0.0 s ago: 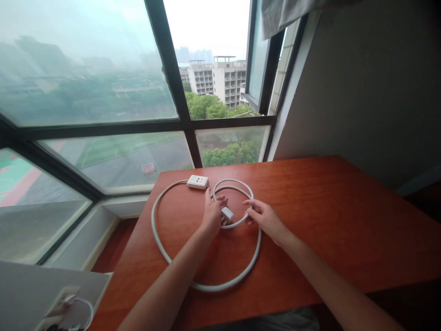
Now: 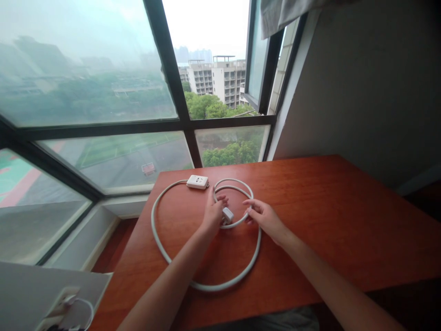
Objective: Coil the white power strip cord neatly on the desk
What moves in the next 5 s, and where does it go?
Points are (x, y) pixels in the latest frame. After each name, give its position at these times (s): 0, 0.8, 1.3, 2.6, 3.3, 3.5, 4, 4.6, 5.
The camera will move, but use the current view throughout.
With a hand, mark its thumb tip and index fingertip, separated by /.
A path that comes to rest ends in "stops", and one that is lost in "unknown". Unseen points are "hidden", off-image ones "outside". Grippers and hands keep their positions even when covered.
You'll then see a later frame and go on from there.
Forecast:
left hand: (225, 200)/(219, 189) (218, 206)/(214, 202) (216, 199)/(211, 198) (217, 202)/(220, 197) (218, 212)/(214, 211) (226, 204)/(219, 203) (224, 198)/(221, 197) stops
right hand: (246, 209)/(244, 204) (250, 212)/(253, 195) (252, 219)/(249, 201) (259, 209)/(257, 205) (255, 198)/(254, 195) (252, 194)/(248, 190) (262, 202)/(265, 202) (259, 221)/(255, 220) (263, 220)/(257, 216)

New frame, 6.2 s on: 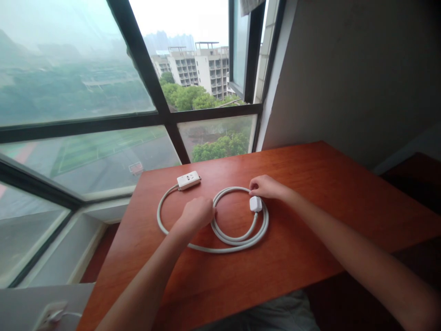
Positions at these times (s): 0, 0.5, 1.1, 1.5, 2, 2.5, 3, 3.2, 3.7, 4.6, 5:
white power strip with cord: (188, 180) (190, 184) (194, 193) (194, 192) (193, 198) (196, 206) (203, 188) (213, 182) (219, 185) (228, 187) (225, 188)
left hand: (215, 209)/(209, 211) (221, 220)/(216, 223) (239, 227)/(232, 232) (218, 190)/(213, 192) (214, 198)/(209, 204) (203, 201)/(191, 200) (210, 189)/(201, 182) (219, 185)/(212, 172) (224, 186)/(219, 178) (230, 187)/(230, 180) (224, 196)/(216, 189)
right hand: (251, 194)/(251, 192) (238, 186)/(236, 185) (223, 185)/(218, 184) (259, 197)/(268, 197) (256, 196)/(260, 193) (255, 191)/(255, 186) (253, 194)/(249, 187) (253, 194)/(248, 188) (253, 194)/(247, 188) (239, 200)/(231, 199) (263, 196)/(268, 196)

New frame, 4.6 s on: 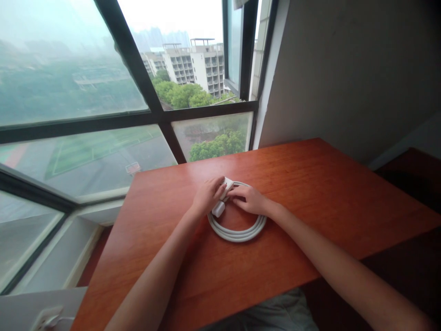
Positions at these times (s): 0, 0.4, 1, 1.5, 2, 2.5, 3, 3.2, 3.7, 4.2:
white power strip with cord: (224, 187) (221, 188) (227, 185) (257, 173) (265, 168) stops
left hand: (226, 186)/(226, 179) (221, 196)/(212, 189) (227, 203)/(220, 191) (258, 189)/(250, 178) (266, 180)/(252, 166) (219, 192)/(219, 185) (216, 193)/(217, 187) (216, 192)/(215, 190) (217, 195)/(217, 194) (216, 195)/(218, 193)
right hand: (235, 200)/(227, 198) (260, 195)/(265, 195) (261, 206)/(268, 200) (290, 190)/(295, 189) (288, 183)/(296, 182) (217, 188)/(219, 182) (219, 192)/(217, 185) (221, 191)/(220, 190) (220, 193)/(220, 193) (220, 194)/(219, 191)

